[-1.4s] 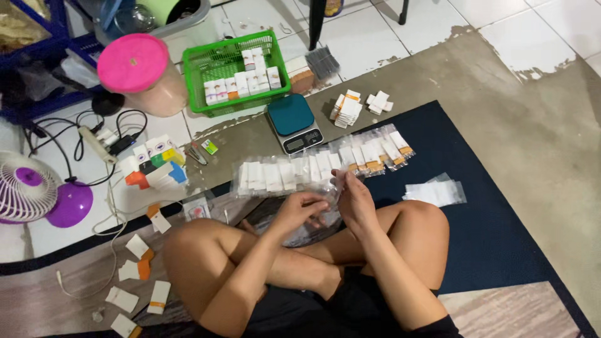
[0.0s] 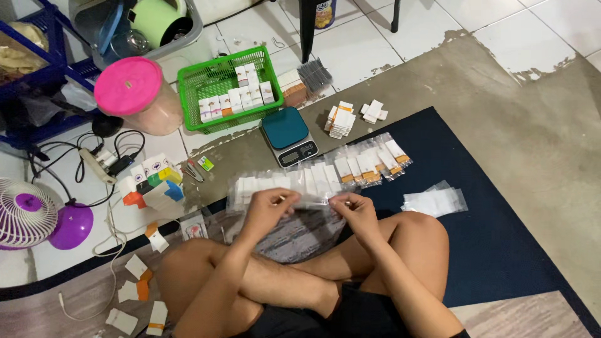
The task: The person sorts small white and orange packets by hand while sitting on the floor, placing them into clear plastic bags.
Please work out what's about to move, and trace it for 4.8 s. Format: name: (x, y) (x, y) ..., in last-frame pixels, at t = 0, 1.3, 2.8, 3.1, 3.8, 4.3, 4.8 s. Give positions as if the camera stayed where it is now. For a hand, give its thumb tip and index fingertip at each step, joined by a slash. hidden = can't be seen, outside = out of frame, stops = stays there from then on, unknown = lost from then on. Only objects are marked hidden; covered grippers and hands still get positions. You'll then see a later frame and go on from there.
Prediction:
clear plastic bag: (313, 200) (280, 161) (283, 153) (271, 159) (245, 173) (253, 169) (246, 179)
small white packet: hidden (372, 105) (386, 129) (296, 139) (248, 161) (250, 151) (246, 182)
left hand: (295, 199)/(297, 196) (270, 164)/(269, 165) (280, 156)/(279, 153) (277, 164)/(272, 154) (271, 167)/(265, 159) (268, 165)/(269, 161) (268, 162)/(267, 159)
right hand: (331, 199)/(329, 200) (377, 118)/(371, 108) (392, 137)/(392, 131) (322, 148)/(319, 143) (294, 155)/(293, 158) (286, 143)/(289, 135) (269, 162)/(268, 162)

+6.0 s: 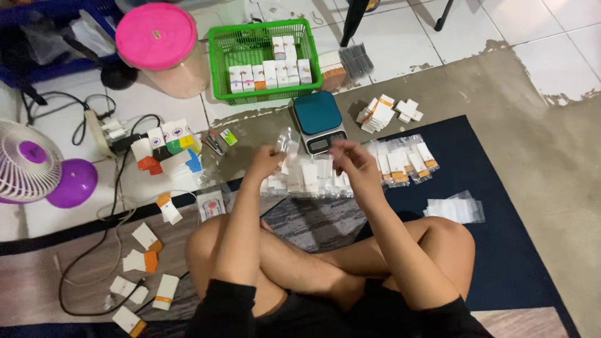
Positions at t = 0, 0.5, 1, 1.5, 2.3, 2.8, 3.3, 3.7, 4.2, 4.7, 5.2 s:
clear plastic bag: (287, 150) (269, 174) (266, 178) (277, 176) (272, 182) hidden hidden hidden hidden hidden hidden
small white packet: (285, 160) (269, 174) (266, 178) (277, 176) (273, 182) hidden hidden hidden hidden hidden hidden
clear plastic bag: hidden hidden hidden (455, 214) (418, 195) (362, 207) (357, 195) (360, 190) (349, 174) (340, 155) (341, 162)
left hand: (285, 154)/(283, 157) (273, 175)/(263, 176) (272, 172)/(254, 168) (282, 161)/(271, 157) (340, 184)/(338, 178) (348, 195)/(348, 192) (344, 184)/(342, 200) (345, 181)/(345, 185) (336, 168)/(336, 170) (337, 164)/(338, 162) (333, 162)/(333, 158)
right hand: (335, 154)/(333, 145) (377, 290)/(349, 262) (423, 284)/(426, 270) (448, 209)/(457, 211) (430, 189)/(422, 195) (410, 198)/(371, 187) (372, 190)/(366, 200) (375, 185)/(372, 185) (387, 157)/(383, 156) (405, 122)/(408, 112) (406, 132)/(419, 134)

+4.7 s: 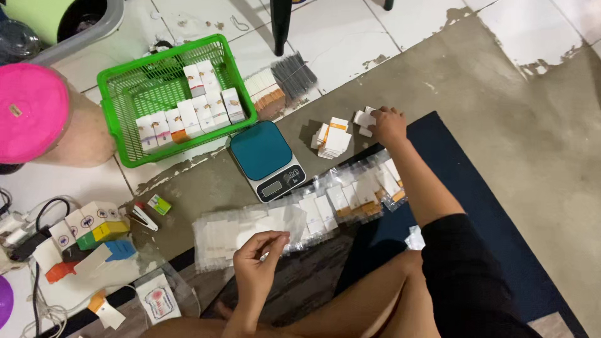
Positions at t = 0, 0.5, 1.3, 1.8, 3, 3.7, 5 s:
clear plastic bag: (287, 226) (288, 240) outside outside outside outside outside
small white packet: (368, 119) (366, 140) outside outside outside (320, 320) outside
left hand: (284, 240)/(285, 235) (277, 245)/(277, 234) outside outside outside outside outside/(297, 316)
right hand: (369, 127)/(371, 114) (371, 146)/(386, 148) outside outside outside (301, 327)/(307, 321) outside/(319, 332)

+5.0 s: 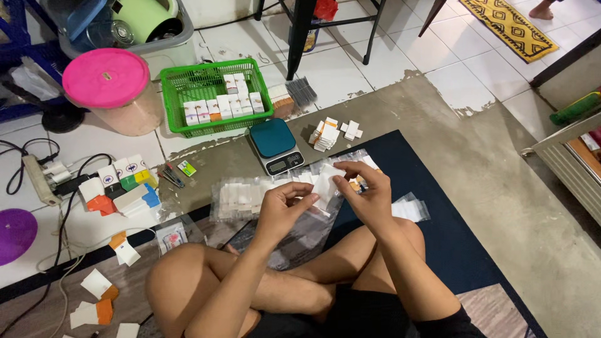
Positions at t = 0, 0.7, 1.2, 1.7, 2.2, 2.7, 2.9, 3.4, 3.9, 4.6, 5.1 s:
clear plastic bag: (322, 194) (325, 193) (327, 191) (327, 188) (327, 189) (324, 192) (321, 196) (308, 207) (311, 208) (311, 223) (246, 181)
small white packet: (326, 185) (327, 189) (327, 189) (328, 189) (327, 190) (324, 194) (320, 198) (307, 210) (310, 211) (310, 226) (249, 183)
left hand: (319, 197)/(316, 188) (317, 193)/(317, 187) (319, 194)/(319, 187) (320, 200)/(317, 189) (321, 203)/(315, 188) (319, 199)/(314, 189) (319, 202)/(313, 191) (313, 189)/(312, 185) (316, 198)/(315, 189) (314, 219)/(314, 212) (246, 184)/(243, 183)
right hand: (334, 175)/(336, 164) (338, 172)/(338, 162) (339, 171)/(339, 160) (341, 169)/(341, 162) (342, 172)/(342, 165) (333, 178)/(336, 169) (334, 184)/(335, 175) (323, 200)/(322, 192) (327, 195)/(327, 190) (323, 212)/(316, 211) (349, 185)/(346, 181)

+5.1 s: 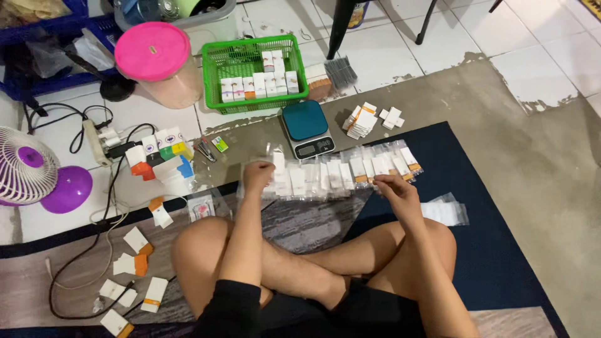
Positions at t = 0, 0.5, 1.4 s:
clear plastic bag: (275, 164) (265, 177) (271, 177)
small white packet: (277, 167) (265, 177) (272, 177)
clear plastic bag: hidden (437, 207) (435, 186)
left hand: (274, 167)/(272, 166) (281, 182)/(277, 181) (284, 170)/(278, 167)
right hand: (378, 183)/(375, 177) (432, 200)/(440, 196) (447, 181)/(446, 183)

